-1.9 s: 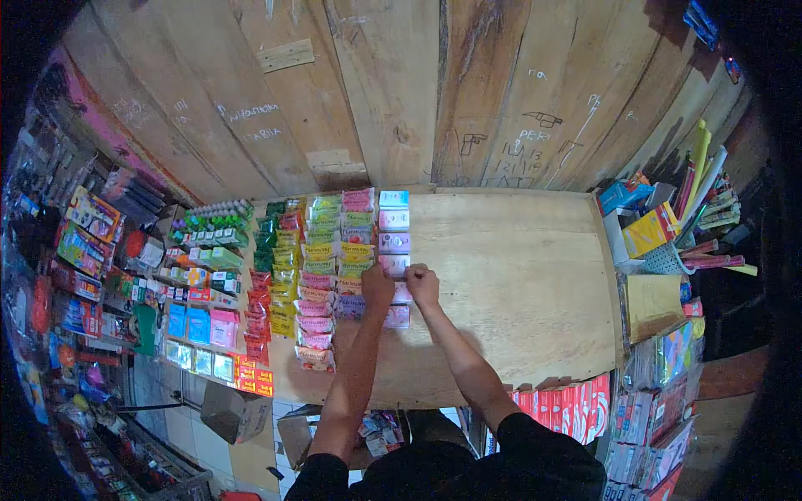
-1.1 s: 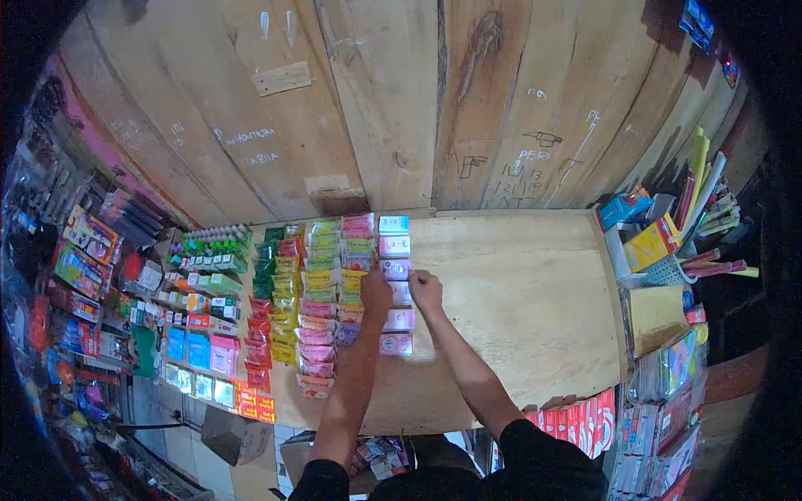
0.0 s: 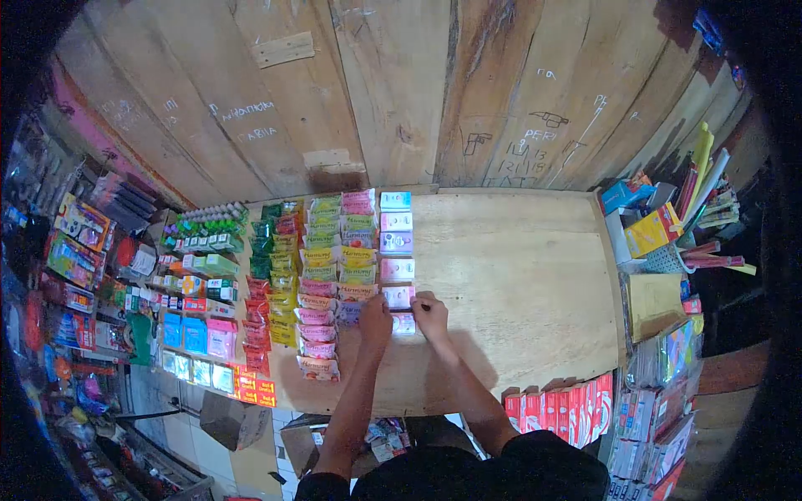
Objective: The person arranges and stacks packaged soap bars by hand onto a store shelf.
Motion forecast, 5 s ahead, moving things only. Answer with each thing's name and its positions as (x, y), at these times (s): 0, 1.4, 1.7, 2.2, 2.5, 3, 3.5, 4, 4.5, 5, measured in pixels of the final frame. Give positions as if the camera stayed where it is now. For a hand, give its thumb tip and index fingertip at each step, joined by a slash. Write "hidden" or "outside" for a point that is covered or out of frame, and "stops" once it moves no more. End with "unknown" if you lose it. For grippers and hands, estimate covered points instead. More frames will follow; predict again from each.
left hand: (384, 303)/(384, 301) (377, 295)/(378, 288) (379, 298)/(379, 294) (385, 336)/(382, 329) (377, 325)/(373, 319) (382, 273)/(379, 273) (381, 272)/(378, 268) (380, 295)/(377, 295) (387, 293)/(384, 293) (385, 287)/(380, 287)
right hand: (415, 300)/(416, 302) (413, 295)/(414, 292) (414, 296)/(414, 294) (410, 327)/(409, 327) (422, 305)/(416, 307) (409, 273)/(415, 276) (411, 269)/(414, 274) (409, 293)/(413, 299) stops

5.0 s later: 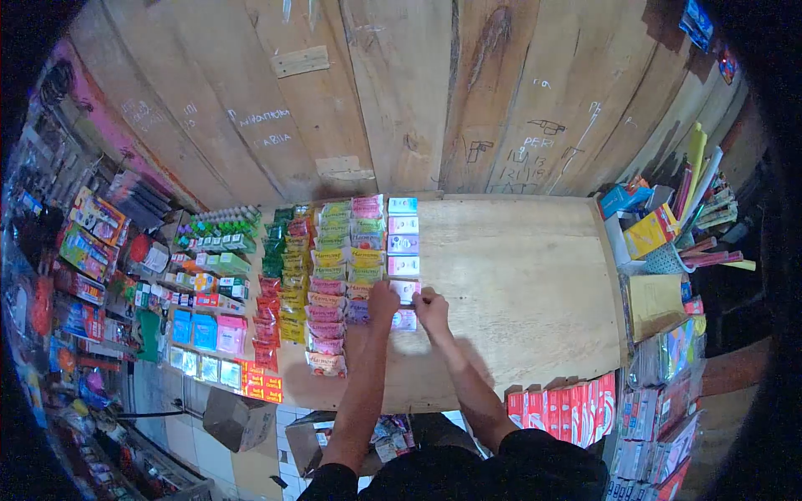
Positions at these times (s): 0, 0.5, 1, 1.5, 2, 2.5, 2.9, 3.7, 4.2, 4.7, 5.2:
left hand: (392, 286)/(388, 287) (392, 286)/(388, 287) (387, 296)/(386, 294) (392, 326)/(387, 319) (391, 320)/(388, 317) (364, 390)/(360, 381) (345, 479)/(344, 476) (363, 487)/(353, 477) stops
right hand: (417, 293)/(418, 298) (416, 290)/(419, 294) (420, 300)/(423, 308) (415, 318)/(417, 325) (416, 317)/(415, 322) (418, 359)/(417, 358) (372, 468)/(377, 465) (355, 417)/(352, 407) (356, 435)/(355, 425) (361, 437)/(363, 430) (354, 455)/(350, 441)

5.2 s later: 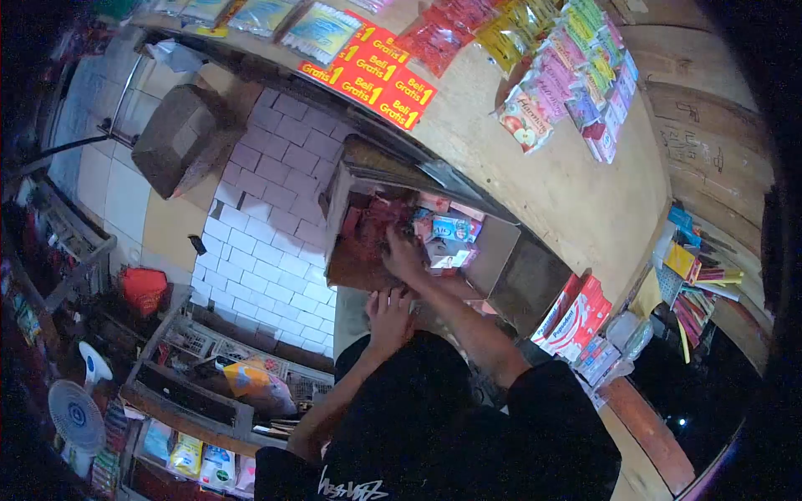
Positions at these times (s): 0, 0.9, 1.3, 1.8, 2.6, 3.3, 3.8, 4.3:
pink Harmony soap packet: hidden (431, 246) (411, 256) (405, 231) (551, 245) (579, 126) stops
left hand: (410, 313)/(408, 295) (401, 222)/(405, 209) (388, 226)/(393, 211) (397, 247)/(398, 227) (561, 258)/(573, 225) (592, 172)/(607, 152) (577, 167)/(590, 141) (428, 288)/(428, 276)
right hand: (385, 252)/(390, 228) (432, 262)/(433, 245) (417, 255)/(423, 251) (407, 227)/(397, 218) (543, 280)/(558, 241) (583, 144)/(582, 139) (593, 144)/(589, 150) (475, 264)/(477, 261)

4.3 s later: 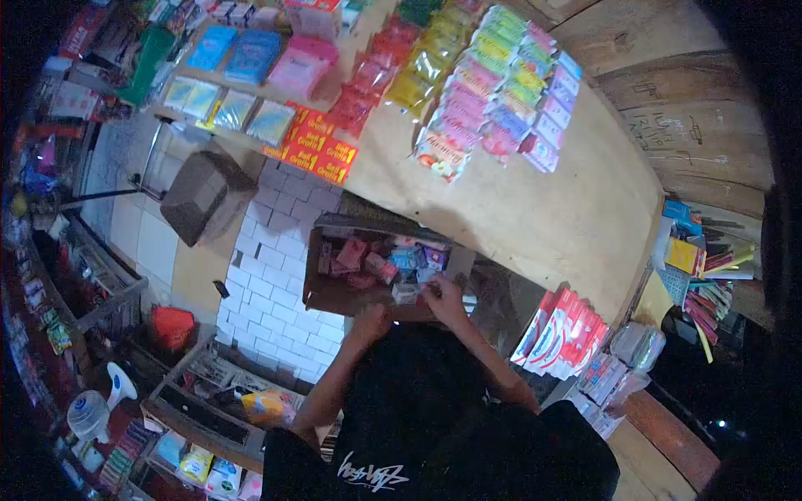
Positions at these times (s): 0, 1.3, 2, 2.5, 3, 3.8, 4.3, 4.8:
red and white Lifebuoy soap box: hidden hidden hidden (345, 264) (332, 292) (352, 295) (431, 267) (507, 225)
red and white Lifebuoy soap box: hidden hidden hidden hidden hidden (381, 272) (507, 246) (542, 197)
left hand: (391, 312)/(391, 302) (355, 261)/(358, 243) (373, 251)/(374, 238) (345, 269)/(338, 263) (325, 293)/(325, 292) (349, 294)/(349, 285) (423, 259)/(433, 262) (502, 228)/(503, 211)
right hand: (424, 286)/(427, 284) (377, 305)/(372, 285) (413, 303)/(411, 290) (368, 237)/(369, 230) (355, 234)/(356, 224) (382, 279)/(387, 260) (513, 252)/(510, 240) (539, 213)/(551, 197)

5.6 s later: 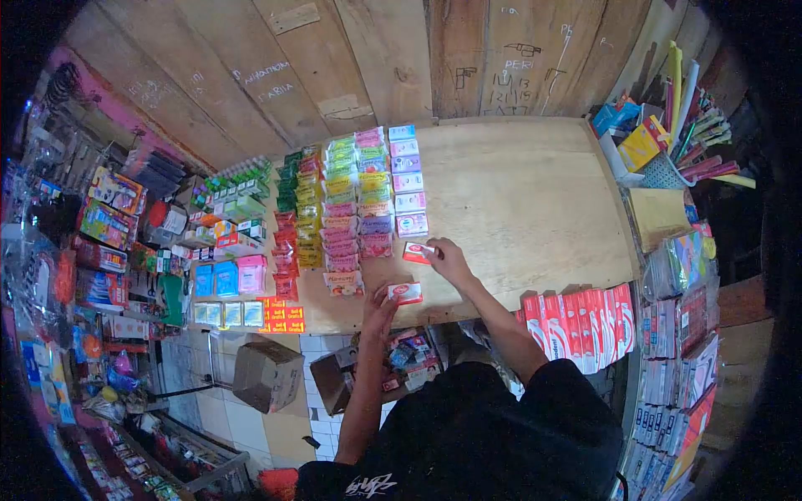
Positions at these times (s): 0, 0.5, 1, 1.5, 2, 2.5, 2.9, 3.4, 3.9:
red and white Lifebuoy soap box: (403, 293) (413, 261) (417, 254) (413, 251) stops
left hand: (393, 295)/(388, 284) (401, 263)/(398, 256) (405, 259)/(402, 247) (405, 258)/(400, 248) (404, 255)/(402, 248) (404, 253)/(402, 246) (403, 254)/(400, 247) (387, 333)/(383, 325) (367, 399)/(365, 397)
right hand: (427, 252)/(428, 244) (436, 257)/(436, 245) (434, 255)/(436, 250) (429, 255)/(426, 256) (427, 254)/(428, 253) (428, 251)/(431, 248) (428, 252)/(430, 250) (430, 305)/(430, 303) (382, 387)/(381, 382)

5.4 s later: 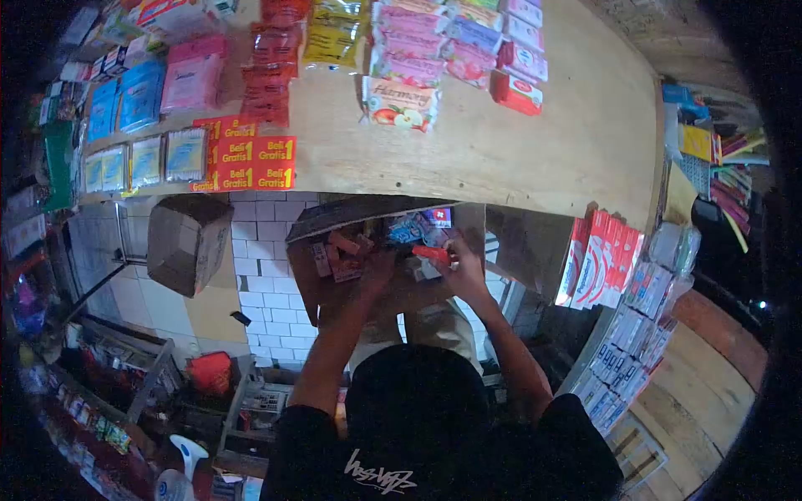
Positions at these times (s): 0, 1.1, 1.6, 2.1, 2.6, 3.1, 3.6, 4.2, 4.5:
red and white Lifebuoy soap box: (431, 254) (450, 278) (454, 265) (452, 263) (452, 262) (459, 244) (481, 221) (530, 197) (514, 144)
red and white Lifebuoy soap box: hidden hidden hidden hidden hidden hidden hidden (472, 254) (494, 210)
left hand: (396, 256)/(392, 245) (404, 255)/(394, 236) (404, 258)/(393, 242) (406, 261)/(395, 245) (404, 266)/(392, 252) (406, 264)/(394, 252) (403, 271)/(389, 260) (475, 267)/(464, 242) (492, 217)/(481, 190)
right hand: (434, 263)/(444, 249) (452, 285)/(463, 269) (455, 274)/(467, 259) (454, 272)/(465, 258) (454, 272)/(466, 259) (468, 247)/(468, 239) (494, 232)/(488, 220) (534, 203)/(533, 190) (522, 150)/(522, 151)

